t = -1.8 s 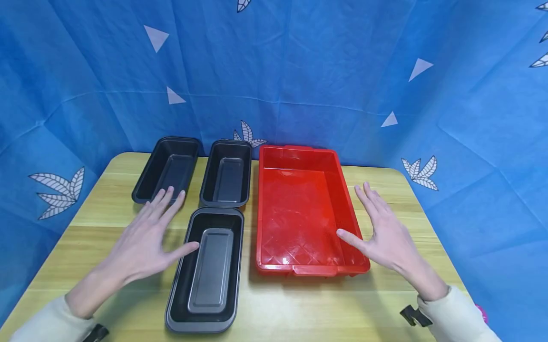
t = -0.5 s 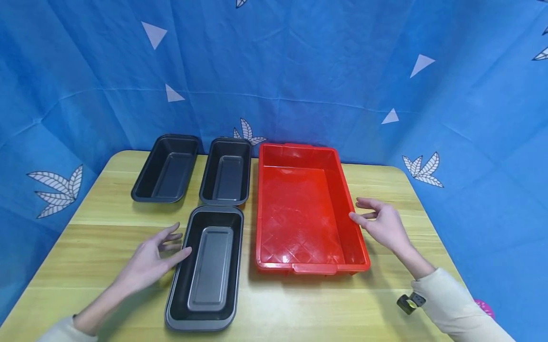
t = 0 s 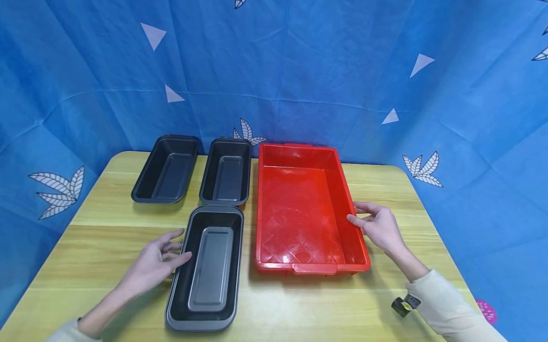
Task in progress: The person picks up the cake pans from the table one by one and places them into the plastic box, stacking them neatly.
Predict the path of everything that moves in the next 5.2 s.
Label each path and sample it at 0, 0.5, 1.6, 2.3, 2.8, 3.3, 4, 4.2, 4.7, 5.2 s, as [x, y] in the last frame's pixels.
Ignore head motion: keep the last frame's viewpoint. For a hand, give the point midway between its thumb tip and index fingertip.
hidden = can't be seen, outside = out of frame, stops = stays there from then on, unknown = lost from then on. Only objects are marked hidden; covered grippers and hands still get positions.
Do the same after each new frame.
dark gray loaf cake pan: [207, 266] [208, 266] [208, 254] [222, 223] [241, 203] [269, 191] [293, 184] [298, 183] [307, 190] [310, 199]
left hand: [190, 240] [190, 243] [190, 229] [202, 200] [222, 179] [249, 169] [273, 166] [278, 166] [286, 174] [289, 183]

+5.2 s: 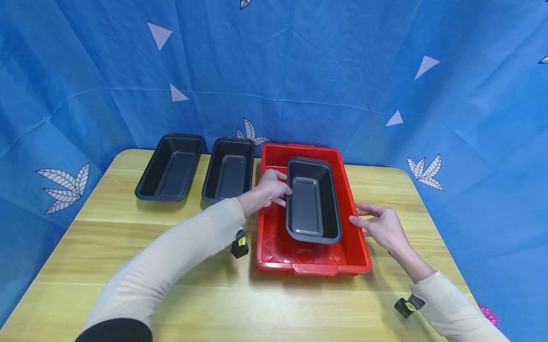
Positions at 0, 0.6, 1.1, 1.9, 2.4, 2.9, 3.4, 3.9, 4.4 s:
left hand: [292, 184] [296, 187] [297, 191] [287, 180] [265, 171] [229, 157] [197, 149] [168, 148] [152, 154]

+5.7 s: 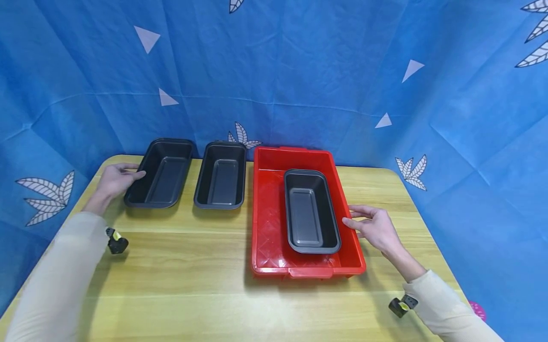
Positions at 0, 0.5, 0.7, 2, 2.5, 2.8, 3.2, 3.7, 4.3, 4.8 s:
dark gray loaf cake pan: [161, 174] [160, 173] [161, 174] [153, 177] [150, 178] [152, 177] [157, 174] [163, 172] [178, 170] [195, 169]
left hand: [145, 169] [144, 170] [145, 170] [132, 175] [128, 177] [130, 177] [136, 175] [145, 175] [158, 172] [176, 171]

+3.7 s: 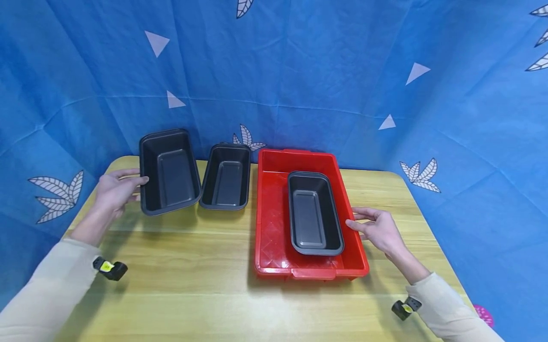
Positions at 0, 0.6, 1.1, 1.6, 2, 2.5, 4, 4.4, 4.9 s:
dark gray loaf cake pan: [170, 172] [184, 170] [201, 170] [219, 169] [234, 170] [252, 173] [294, 185] [303, 192] [311, 197]
left hand: [151, 175] [165, 172] [182, 171] [198, 170] [213, 171] [230, 173] [272, 182] [281, 187] [288, 192]

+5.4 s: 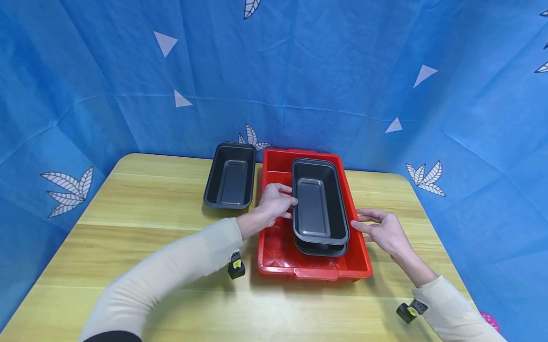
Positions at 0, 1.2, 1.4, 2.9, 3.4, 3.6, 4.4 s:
left hand: [297, 195] [303, 199] [303, 200] [291, 193] [281, 187] [274, 183] [244, 165]

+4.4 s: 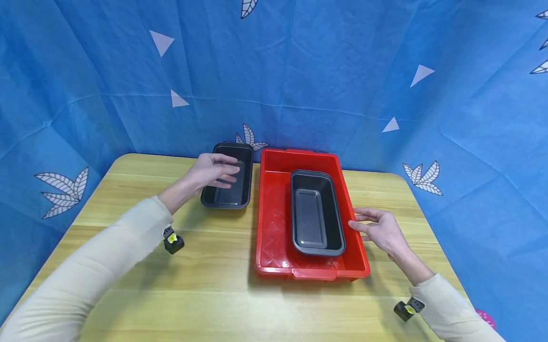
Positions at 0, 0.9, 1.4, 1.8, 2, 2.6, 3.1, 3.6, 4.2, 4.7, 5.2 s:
left hand: [241, 165] [208, 164] [208, 169] [211, 172] [214, 173] [215, 174] [214, 175] [211, 176] [208, 178] [204, 179] [201, 179]

